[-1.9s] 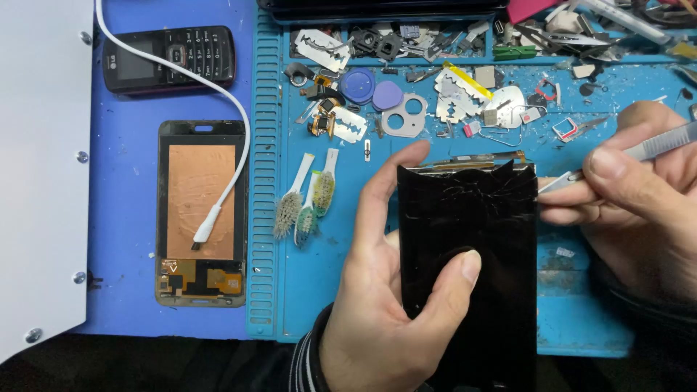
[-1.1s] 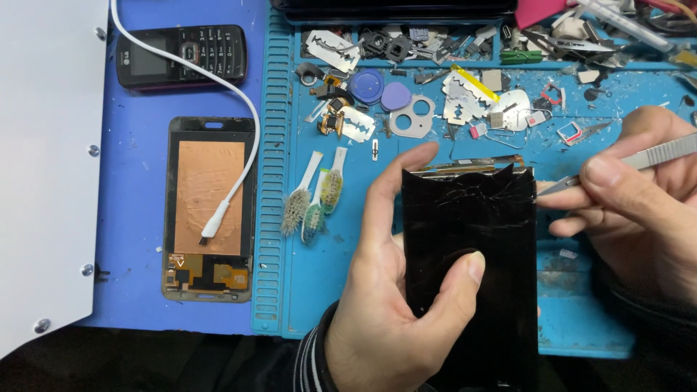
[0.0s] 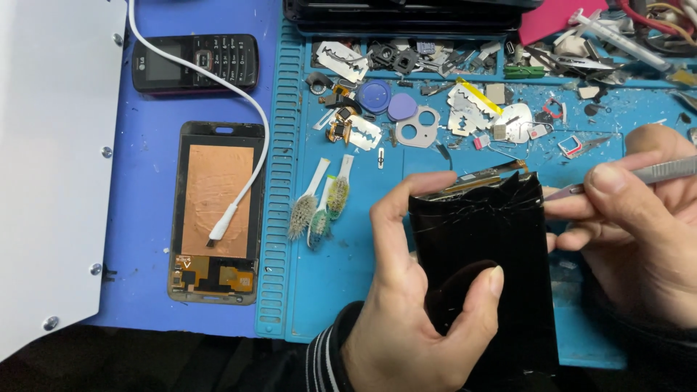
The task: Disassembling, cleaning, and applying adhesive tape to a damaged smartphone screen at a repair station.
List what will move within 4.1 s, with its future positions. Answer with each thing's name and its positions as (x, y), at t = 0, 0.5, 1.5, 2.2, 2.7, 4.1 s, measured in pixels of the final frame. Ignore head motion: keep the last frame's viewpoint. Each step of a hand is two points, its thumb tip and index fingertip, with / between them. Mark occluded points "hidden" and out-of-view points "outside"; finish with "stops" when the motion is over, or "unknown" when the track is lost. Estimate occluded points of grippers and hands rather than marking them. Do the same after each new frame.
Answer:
cracked black phone screen: (486, 283) (477, 286) (469, 293) (485, 311) (476, 291) (472, 281)
metal scalpel: (645, 175) (635, 175) outside outside (651, 193) (639, 193)
left hand: (490, 285)/(454, 175) (480, 287)/(430, 181) (469, 285)/(415, 171) (489, 300)/(444, 174) (480, 282)/(441, 161) (474, 282)/(440, 162)
right hand: (606, 173)/(620, 175) (590, 165)/(591, 182) (690, 193)/(648, 178) (631, 227)/(673, 215) (638, 194)/(645, 177) (631, 191)/(630, 178)

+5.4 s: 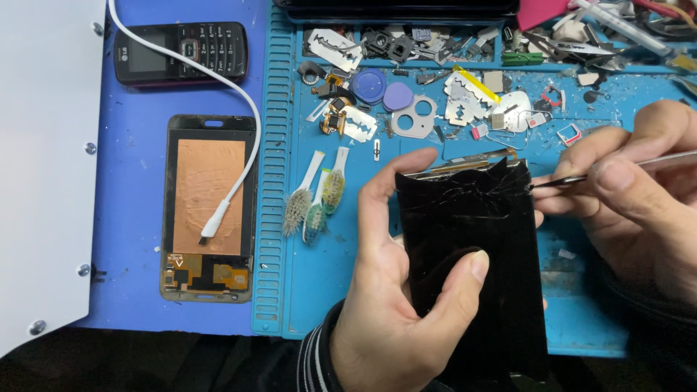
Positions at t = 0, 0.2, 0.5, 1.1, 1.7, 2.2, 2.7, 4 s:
cracked black phone screen: (473, 274) (472, 274) (473, 275) (467, 277) (507, 348) (505, 354) (495, 346) (482, 287)
metal scalpel: (634, 168) (632, 172) (632, 175) (689, 233) (624, 189) (563, 217) (602, 204) (682, 117)
left hand: (475, 274)/(435, 154) (474, 271)/(435, 152) (472, 265)/(436, 148) (474, 271)/(427, 153) (502, 329)/(457, 201) (501, 334)/(467, 208) (490, 326)/(418, 199) (483, 278)/(434, 149)
right hand: (618, 170)/(626, 153) (612, 179)/(623, 156) (607, 176)/(601, 160) outside/(688, 160) (549, 234)/(557, 222) (549, 250)/(567, 225) (582, 222)/(589, 222) (672, 129)/(664, 103)

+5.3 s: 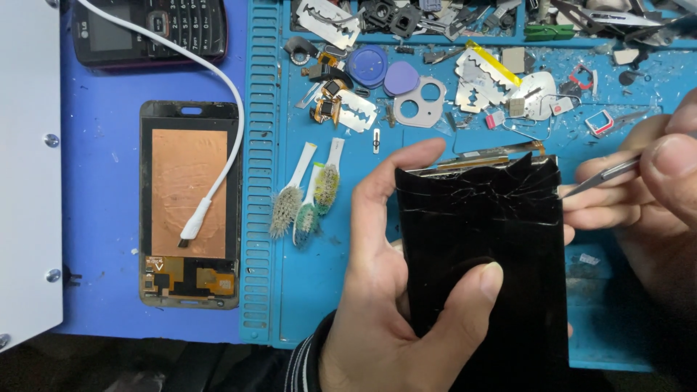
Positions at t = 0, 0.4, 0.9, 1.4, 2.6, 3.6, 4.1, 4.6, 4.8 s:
cracked black phone screen: (486, 285) (483, 286) (484, 288) (485, 291) (477, 285) (474, 283) (475, 275) (474, 276) (476, 285)
metal scalpel: (664, 155) (663, 153) (666, 143) (668, 145) (663, 152) (663, 142) stops
left hand: (493, 282)/(443, 142) (486, 282)/(438, 143) (484, 283)/(439, 140) (482, 282)/(440, 137) (477, 278)/(433, 137) (479, 277)/(433, 137) (482, 277)/(436, 140) stops
right hand: (659, 139)/(626, 126) (667, 138)/(647, 116) (658, 144)/(648, 98) (675, 139)/(670, 96) (674, 137)/(608, 146) (666, 133)/(642, 116) (658, 135)/(616, 124) (652, 131)/(583, 157) (654, 132)/(579, 170)

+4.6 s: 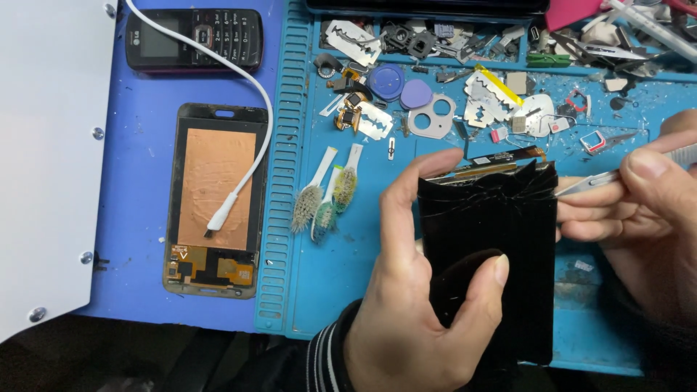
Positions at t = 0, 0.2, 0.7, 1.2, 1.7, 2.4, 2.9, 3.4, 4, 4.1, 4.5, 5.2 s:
cracked black phone screen: (489, 272) (491, 280) (495, 284) (493, 281) (492, 281) (493, 281) (493, 282) (495, 283) (496, 284) (495, 285) (488, 283) (490, 283)
right hand: (650, 156)/(586, 177) (651, 156)/(581, 189) (657, 152)/(591, 173) (654, 149)/(633, 137) (657, 157)/(630, 124) (662, 153)/(631, 143) (662, 153)/(621, 142) (653, 155)/(629, 133) (644, 148)/(629, 155) (644, 147)/(627, 156) (640, 155)/(613, 145) (652, 154)/(587, 162)

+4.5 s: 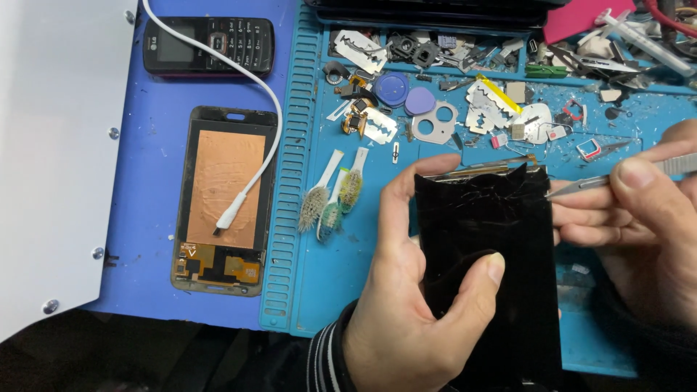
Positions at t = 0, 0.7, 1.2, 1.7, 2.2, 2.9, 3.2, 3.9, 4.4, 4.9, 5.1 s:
cracked black phone screen: (488, 279) (490, 279) (487, 278) (486, 279) (487, 278) (489, 285) (487, 283) (498, 290) (519, 323) (503, 268) (510, 271)
metal scalpel: (649, 171) (650, 175) (647, 180) (650, 180) (637, 212) (650, 202) (639, 225) (687, 181) outside (634, 225) (646, 224)
left hand: (491, 276)/(465, 159) (493, 271)/(460, 154) (488, 267)/(451, 151) (489, 273)/(454, 155) (488, 270)/(449, 152) (491, 273)/(450, 153) (490, 273)/(447, 153) (504, 293)/(449, 138) (523, 316)/(483, 157) (526, 304)/(488, 180) (534, 323)/(511, 185)
right hand: (634, 166)/(609, 157) (645, 165)/(584, 173) (650, 173)/(609, 172) (657, 171)/(621, 161) (615, 202)/(559, 186) (646, 203)/(656, 183) (610, 221)/(564, 195) outside/(688, 161) outside (580, 212)/(560, 196) (568, 207)/(557, 208)

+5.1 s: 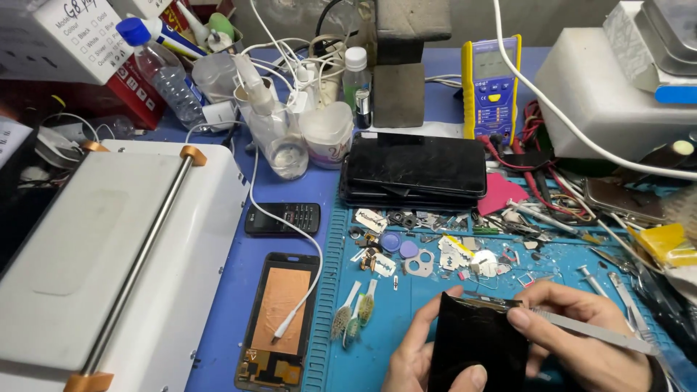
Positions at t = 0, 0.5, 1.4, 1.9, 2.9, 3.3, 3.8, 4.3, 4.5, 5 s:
cracked black phone screen: (479, 362) (465, 288) (421, 320) (421, 324) (442, 329) (451, 332) (467, 350) (459, 350) (456, 351) (466, 359)
metal scalpel: (572, 326) (603, 317) (545, 321) (579, 285) (563, 299) (546, 317) (549, 321) (561, 301) (547, 292) (560, 345)
left hand: (475, 370)/(455, 291) (418, 328)/(404, 290) (444, 339)/(446, 328) (461, 348)/(448, 300) (480, 371)/(468, 338) (489, 382)/(482, 338) (469, 367)/(475, 353) (459, 353)/(461, 344) (458, 357)/(458, 357) (448, 347)/(457, 332)
right hand: (517, 316)/(513, 319) (556, 305)/(553, 286) (516, 327)/(511, 321) (570, 287)/(537, 257) (559, 296)/(546, 285) (528, 345)/(515, 335) (546, 326)/(528, 314) (542, 298)/(525, 288) (544, 288)/(529, 276) (521, 352)/(513, 351)

